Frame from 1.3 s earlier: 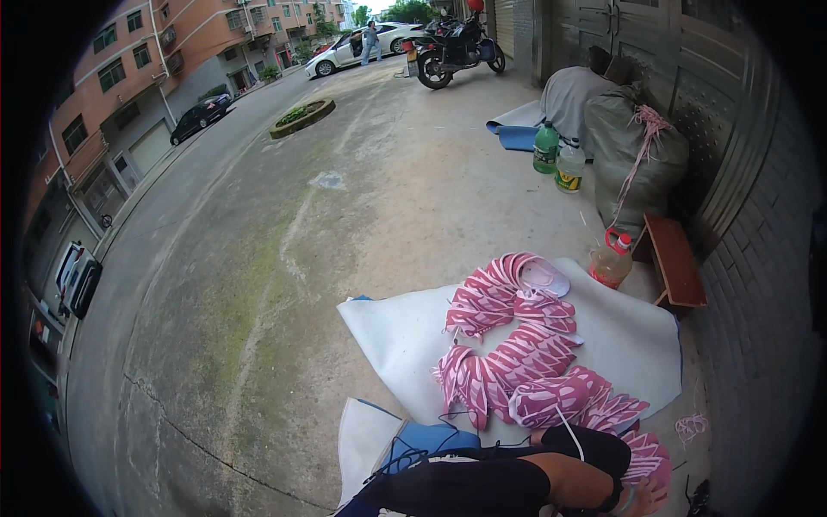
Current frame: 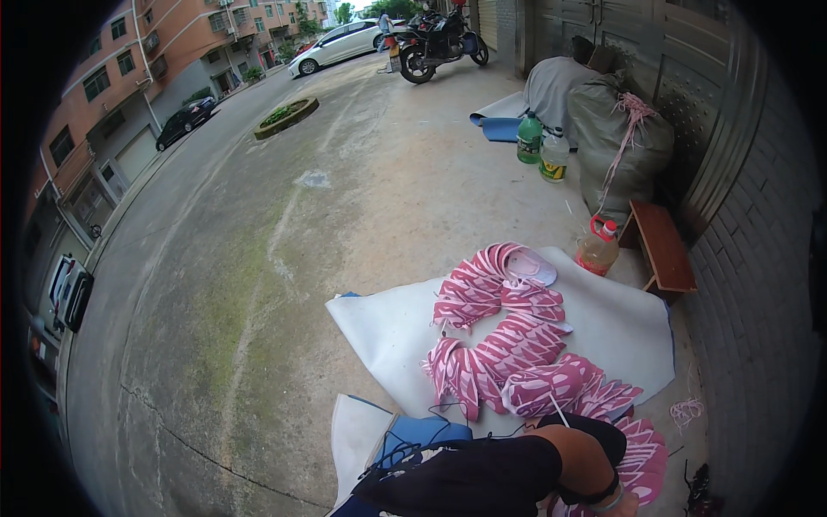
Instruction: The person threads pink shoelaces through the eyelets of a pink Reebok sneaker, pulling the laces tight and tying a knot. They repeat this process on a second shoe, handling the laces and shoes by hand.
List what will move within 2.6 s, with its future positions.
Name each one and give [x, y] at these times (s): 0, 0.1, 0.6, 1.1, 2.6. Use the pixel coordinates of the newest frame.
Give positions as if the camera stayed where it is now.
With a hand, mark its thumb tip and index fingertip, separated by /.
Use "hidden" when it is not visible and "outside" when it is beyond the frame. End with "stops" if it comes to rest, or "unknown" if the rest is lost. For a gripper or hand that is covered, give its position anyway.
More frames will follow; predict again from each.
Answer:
pink patterned sneaker upper: [640, 465] [640, 465] [639, 465] [638, 471] [615, 478]
pink shoelace: [562, 415] [559, 416] [559, 417] [564, 419] [593, 380]
left hand: outside/[617, 511] [611, 516]/[617, 509] outside/[614, 510] [597, 503]/[606, 495] [551, 198]/[550, 208]
right hand: outside outside/[624, 515] outside/[624, 515] outside [618, 502]/[623, 498]

